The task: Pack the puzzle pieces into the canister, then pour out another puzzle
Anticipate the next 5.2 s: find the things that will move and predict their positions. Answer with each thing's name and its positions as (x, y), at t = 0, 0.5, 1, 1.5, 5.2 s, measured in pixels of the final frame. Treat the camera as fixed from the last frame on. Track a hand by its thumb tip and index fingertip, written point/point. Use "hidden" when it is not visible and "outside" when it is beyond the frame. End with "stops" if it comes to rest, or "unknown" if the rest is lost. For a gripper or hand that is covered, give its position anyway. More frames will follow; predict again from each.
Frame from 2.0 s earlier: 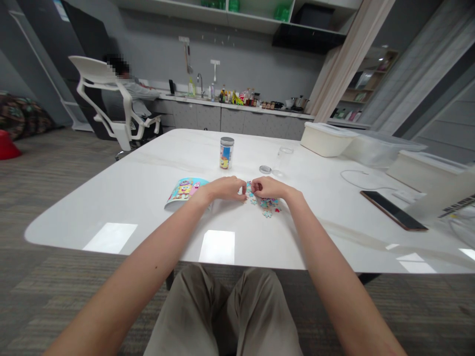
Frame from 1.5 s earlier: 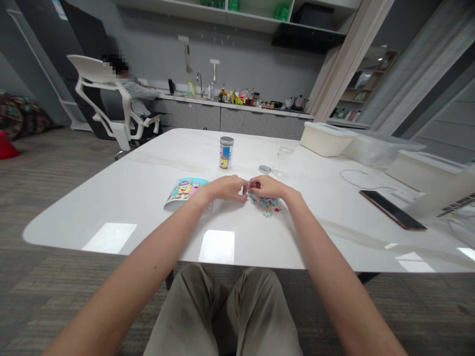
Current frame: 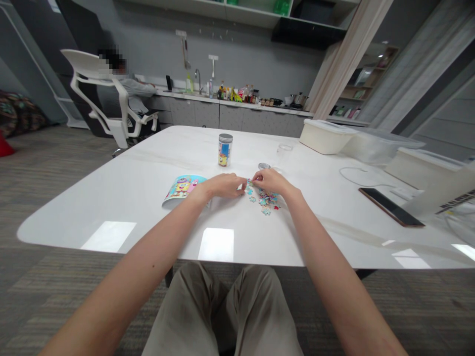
right hand: (255, 182)/(252, 183) (255, 184)/(254, 184) (265, 189)/(265, 189) (261, 185)/(256, 185) (258, 183)/(256, 182)

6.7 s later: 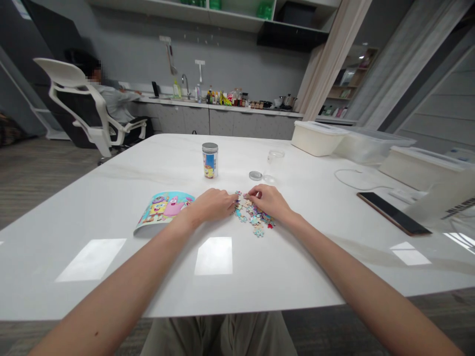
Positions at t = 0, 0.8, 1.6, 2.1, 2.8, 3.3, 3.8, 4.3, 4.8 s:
left hand: (234, 203)/(232, 203) (228, 191)/(227, 192) (227, 198)/(225, 200) (230, 200)/(228, 203) (230, 199)/(226, 201) (234, 205)/(235, 206) stops
right hand: (249, 197)/(248, 198) (247, 198)/(243, 198) (246, 201)/(243, 202) (248, 200)/(242, 198) (255, 199)/(244, 202) (262, 196)/(248, 195) (261, 194)/(254, 194) (259, 198)/(250, 204) (260, 204)/(248, 213)

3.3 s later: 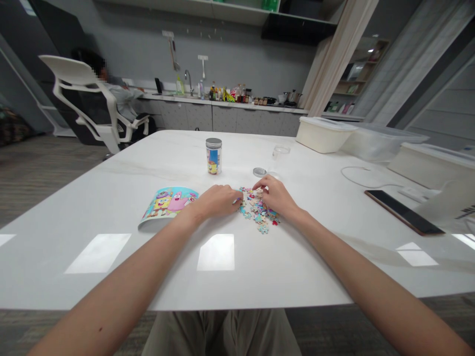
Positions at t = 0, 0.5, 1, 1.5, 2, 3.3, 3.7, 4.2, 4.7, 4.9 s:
right hand: (266, 192)/(252, 191) (265, 190)/(258, 190) (263, 195)/(254, 201) (264, 201)/(252, 209) (268, 204)/(257, 214) (262, 192)/(253, 193) (260, 195)/(258, 195) (259, 196)/(256, 196) (257, 195)/(255, 195) (257, 189)/(258, 187)

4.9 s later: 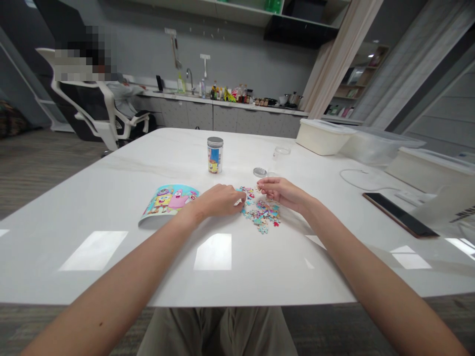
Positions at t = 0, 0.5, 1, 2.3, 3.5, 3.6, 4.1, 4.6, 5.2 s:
left hand: (239, 203)/(240, 204) (240, 203)/(239, 204) (239, 203)/(239, 204) (240, 204)/(240, 203) (244, 192)/(243, 189) (242, 192)/(242, 189) (238, 197)/(236, 196) (238, 199)/(239, 194) (243, 199)/(241, 191)

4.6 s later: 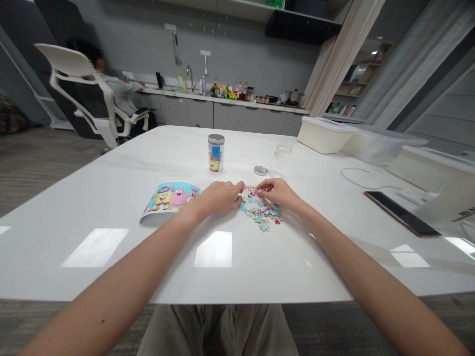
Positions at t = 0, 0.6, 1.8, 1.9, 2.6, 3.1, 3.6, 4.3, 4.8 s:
small jigsaw puzzle piece: (257, 190) (250, 188) (249, 192) stops
left hand: (239, 197)/(240, 192) (244, 197)/(242, 189) (248, 198)/(246, 195) (248, 198)/(247, 196) (248, 199)/(239, 202) stops
right hand: (258, 193)/(256, 191) (252, 193)/(252, 187) (249, 194)/(249, 193) stops

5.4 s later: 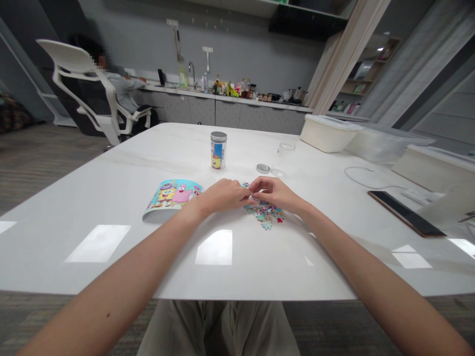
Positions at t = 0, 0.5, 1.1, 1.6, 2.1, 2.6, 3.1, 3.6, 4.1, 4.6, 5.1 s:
left hand: (251, 200)/(239, 201) (251, 198)/(240, 200) (253, 195)/(245, 194) (242, 187)/(243, 186) (234, 189)/(233, 193) stops
right hand: (251, 197)/(251, 191) (251, 193)/(252, 187) (253, 191)/(253, 185) (256, 186)/(256, 183) (262, 190)/(256, 190) (261, 191)/(256, 188) (252, 193)/(251, 190) (254, 189)/(252, 187) (255, 193)/(246, 193) (250, 197)/(243, 199) (254, 191)/(248, 191)

